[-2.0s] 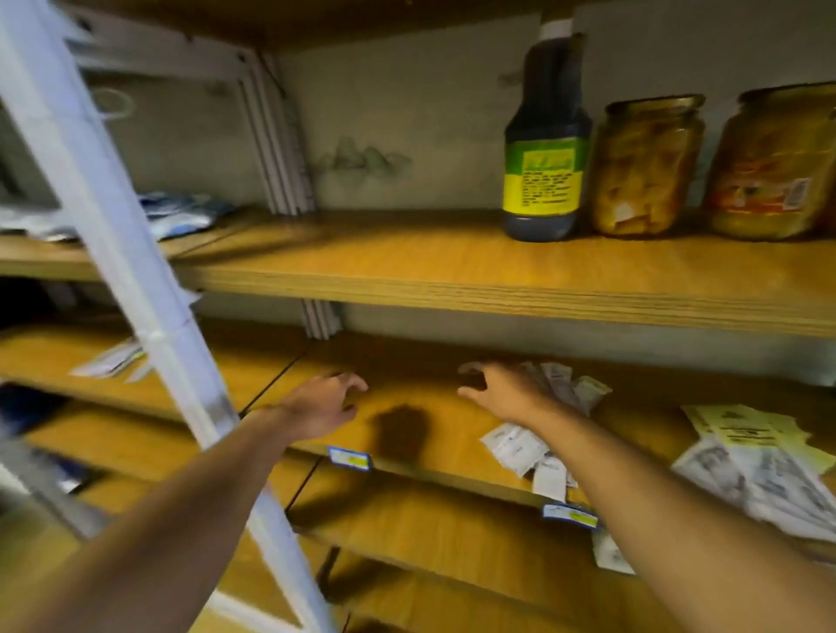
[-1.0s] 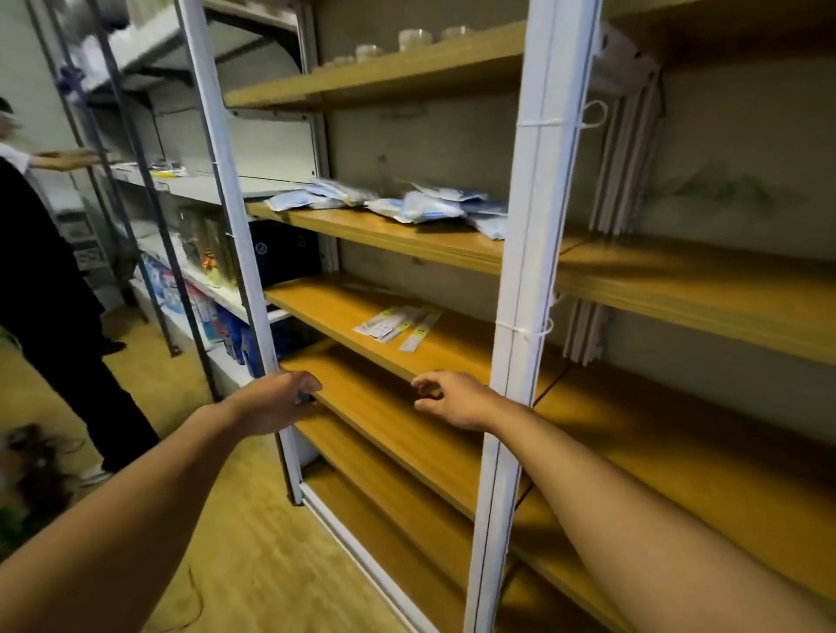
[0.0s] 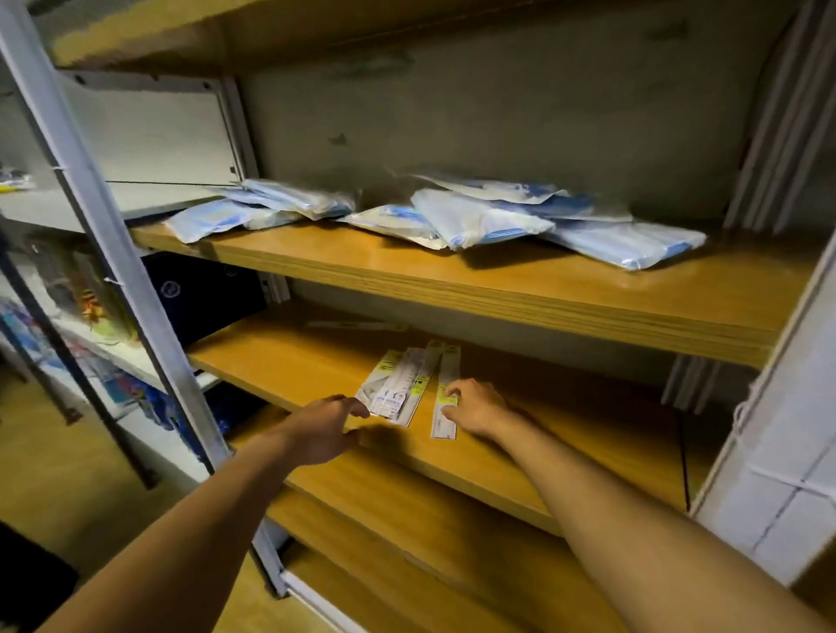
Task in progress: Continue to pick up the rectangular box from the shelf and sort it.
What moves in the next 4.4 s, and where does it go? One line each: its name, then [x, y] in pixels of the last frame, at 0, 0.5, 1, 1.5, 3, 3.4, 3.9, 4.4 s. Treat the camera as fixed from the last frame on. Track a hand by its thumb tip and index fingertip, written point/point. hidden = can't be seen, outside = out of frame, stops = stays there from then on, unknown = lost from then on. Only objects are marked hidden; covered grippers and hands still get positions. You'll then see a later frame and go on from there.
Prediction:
white ruler pack with blue print: [398, 382] [398, 382] [386, 388] [413, 365] outside outside outside outside
narrow ruler pack with yellow label: [447, 390] [450, 394] [457, 398] [469, 400] hidden hidden outside outside
left hand: [362, 432]/[369, 409] [403, 373]/[388, 376] [386, 383]/[389, 376] [416, 360]/[427, 354] outside outside outside outside
right hand: [440, 408]/[443, 392] [433, 397]/[453, 384] [449, 400]/[471, 402] [454, 403]/[471, 392] unknown

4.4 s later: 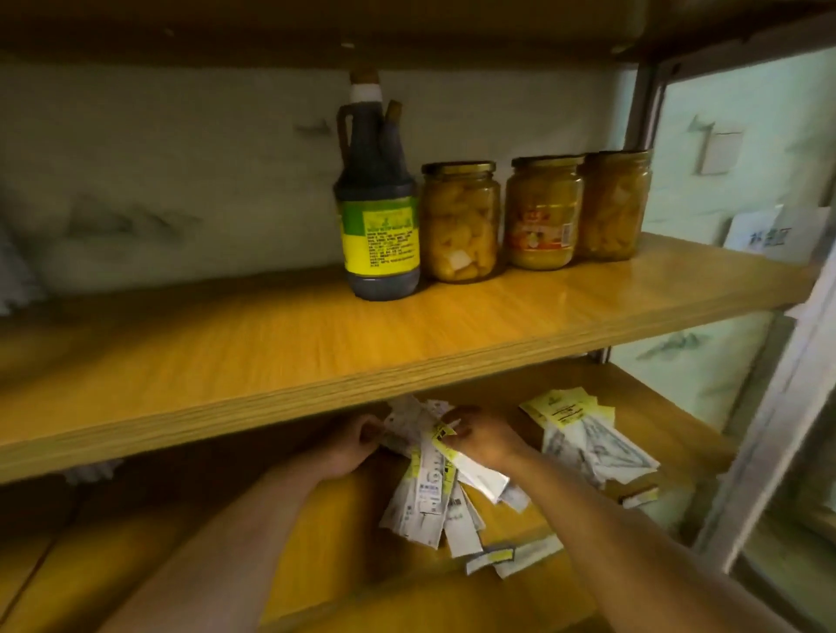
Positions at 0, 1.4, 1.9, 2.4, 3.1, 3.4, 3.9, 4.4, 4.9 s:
right hand: [440, 440]/[444, 426] outside outside outside outside outside outside outside outside

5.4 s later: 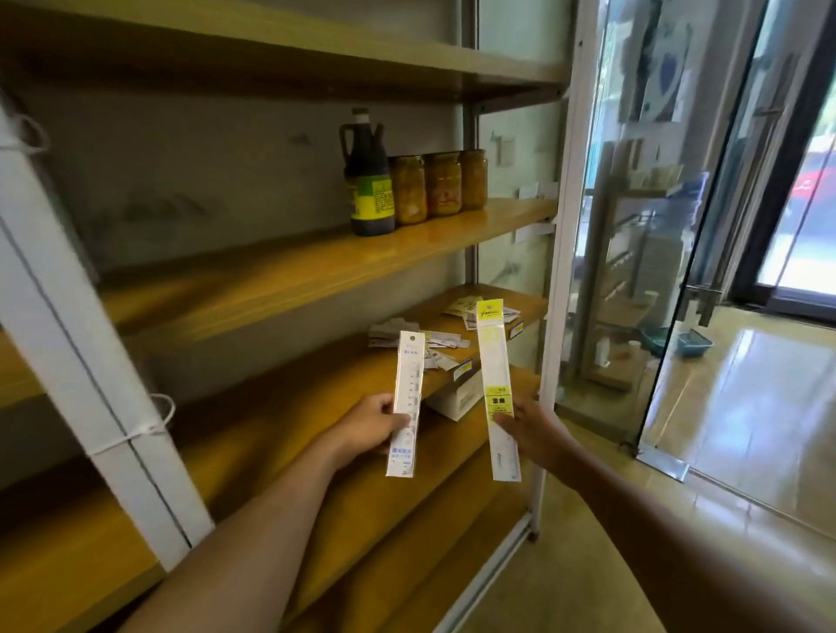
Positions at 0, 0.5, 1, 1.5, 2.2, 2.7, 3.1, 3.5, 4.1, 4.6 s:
white ruler pack with blue print: [406, 405] [405, 347] [404, 334] [402, 344] hidden hidden hidden hidden hidden hidden
narrow ruler pack with yellow label: [498, 394] [492, 359] [456, 319] [428, 326] hidden hidden hidden hidden hidden hidden
left hand: [408, 414]/[408, 396] [405, 350]/[400, 340] [406, 335]/[397, 325] [350, 347]/[342, 341] [268, 485]/[264, 466] outside outside outside outside outside
right hand: [491, 414]/[489, 402] [492, 380]/[494, 360] [456, 328]/[452, 324] [417, 330]/[416, 329] [339, 395]/[314, 388] [184, 632]/[120, 631] outside outside outside outside

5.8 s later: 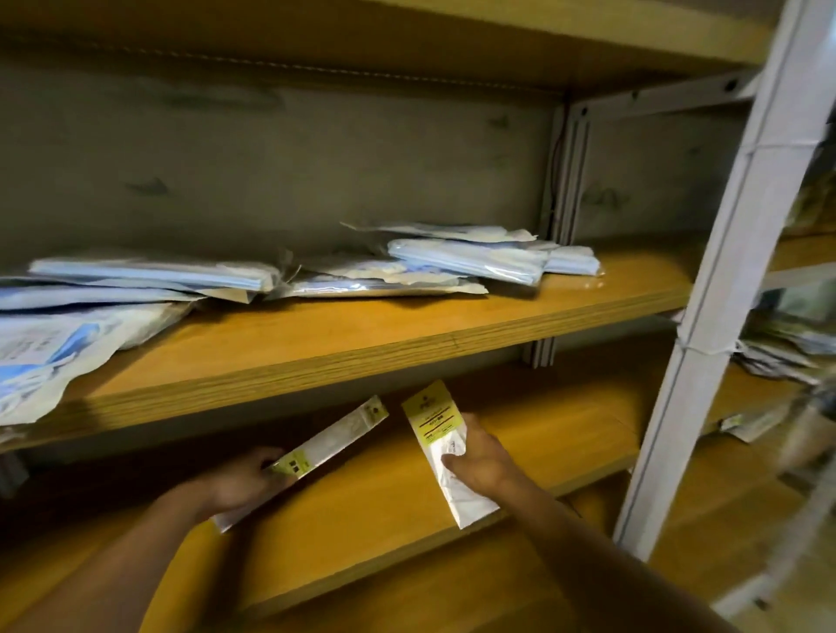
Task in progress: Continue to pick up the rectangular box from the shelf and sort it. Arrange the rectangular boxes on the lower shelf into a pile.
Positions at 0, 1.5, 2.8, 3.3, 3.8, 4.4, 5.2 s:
narrow ruler pack with yellow label: hidden [761, 345] [761, 345] [761, 345] [761, 345] [756, 340] [747, 332]
narrow ruler pack with yellow label: [300, 462] [766, 405] [729, 351] [738, 348] [743, 347] [736, 345] [708, 357]
wide set-square pack with yellow top: [451, 453] outside [821, 328] [812, 339] stops
left hand: [291, 475]/[284, 453] [798, 403]/[772, 392] [753, 344]/[712, 332] [726, 333]/[721, 337] [737, 334]/[721, 340] [741, 343]/[723, 342] [711, 357]/[695, 353]
right hand: [442, 453]/[451, 422] outside [825, 325]/[814, 317] [807, 329]/[804, 325] [786, 329]/[779, 326] [757, 342]/[757, 345] [749, 335]/[732, 326]

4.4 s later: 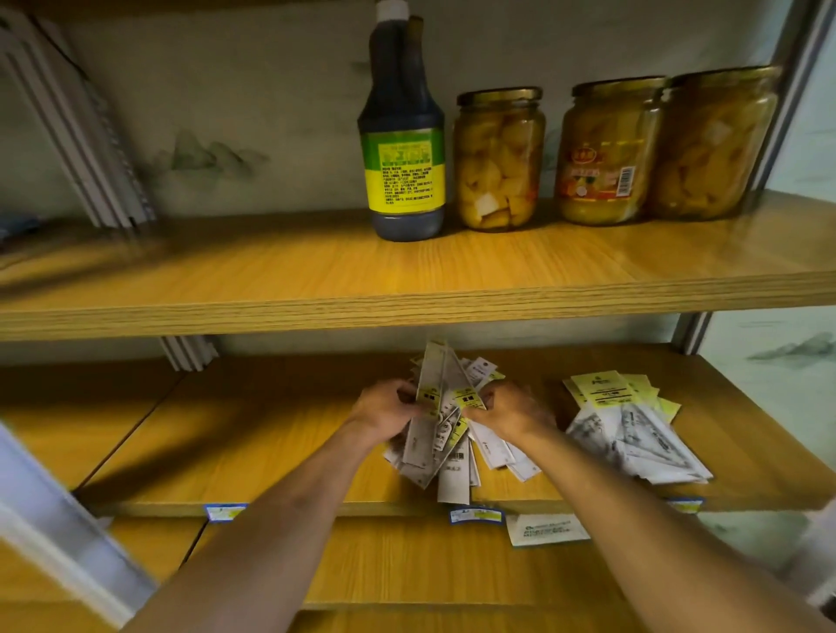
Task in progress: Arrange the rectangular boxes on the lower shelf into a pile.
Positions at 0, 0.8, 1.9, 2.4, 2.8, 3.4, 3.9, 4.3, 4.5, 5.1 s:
narrow ruler pack with yellow label: hidden hidden [484, 415] [484, 415] [484, 415] [482, 397] [440, 388] [386, 392] [373, 400] [340, 414]
white ruler pack with blue print: hidden [409, 407] [409, 407] [409, 407] [455, 392] [380, 395] [318, 412] [251, 414] [241, 422] [236, 437]
narrow ruler pack with yellow label: [466, 403] [435, 387] [362, 421] [364, 428] stops
narrow ruler pack with yellow label: [426, 403] [346, 411] [347, 427] stops
left hand: [428, 402]/[420, 393] [349, 412]/[340, 400] [339, 414]/[345, 413] [423, 387]/[428, 384] [443, 407]/[433, 391] [383, 411]/[374, 390] [323, 407]/[326, 400] [261, 410]/[266, 405] [255, 417]/[259, 409] [246, 431]/[244, 406]
right hand: [457, 407]/[478, 410] [419, 393]/[442, 371] [354, 419]/[381, 409] [471, 394]/[476, 396] [479, 412]/[487, 401] [482, 400]/[481, 390] [434, 389]/[434, 382] [381, 384]/[390, 379] [371, 397]/[378, 386] [337, 412]/[348, 402]

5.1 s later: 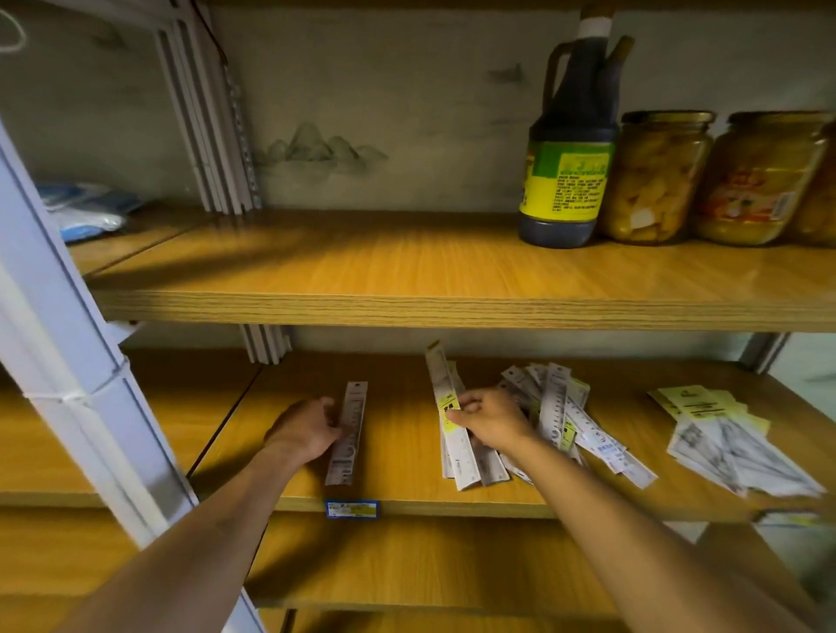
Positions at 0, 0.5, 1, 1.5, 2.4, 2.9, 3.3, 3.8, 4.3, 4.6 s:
white ruler pack with blue print: [553, 405] [553, 405] [553, 405] [575, 406] [507, 398] [514, 403] [370, 416] [343, 434] [334, 447] [334, 447]
narrow ruler pack with yellow label: [451, 414] [468, 427] stops
white ruler pack with blue print: [584, 428] [584, 428] [584, 428] [586, 423] [605, 413] [626, 379] [528, 393] [451, 401] [346, 426] [348, 437]
left hand: [349, 426]/[339, 402] [382, 410]/[386, 393] [491, 400]/[488, 384] [569, 419]/[544, 410] [497, 396]/[490, 384] [501, 396]/[498, 388] [372, 420]/[363, 409] [350, 437]/[337, 419] [288, 428]/[295, 416] [292, 424]/[301, 413]
right hand: [448, 412]/[452, 402] [459, 423]/[472, 410] [563, 404]/[562, 398] [597, 421]/[600, 414] [612, 413]/[600, 397] [622, 370]/[618, 362] [524, 383]/[527, 371] [446, 387]/[450, 381] [343, 428]/[355, 410] [344, 432]/[359, 429]

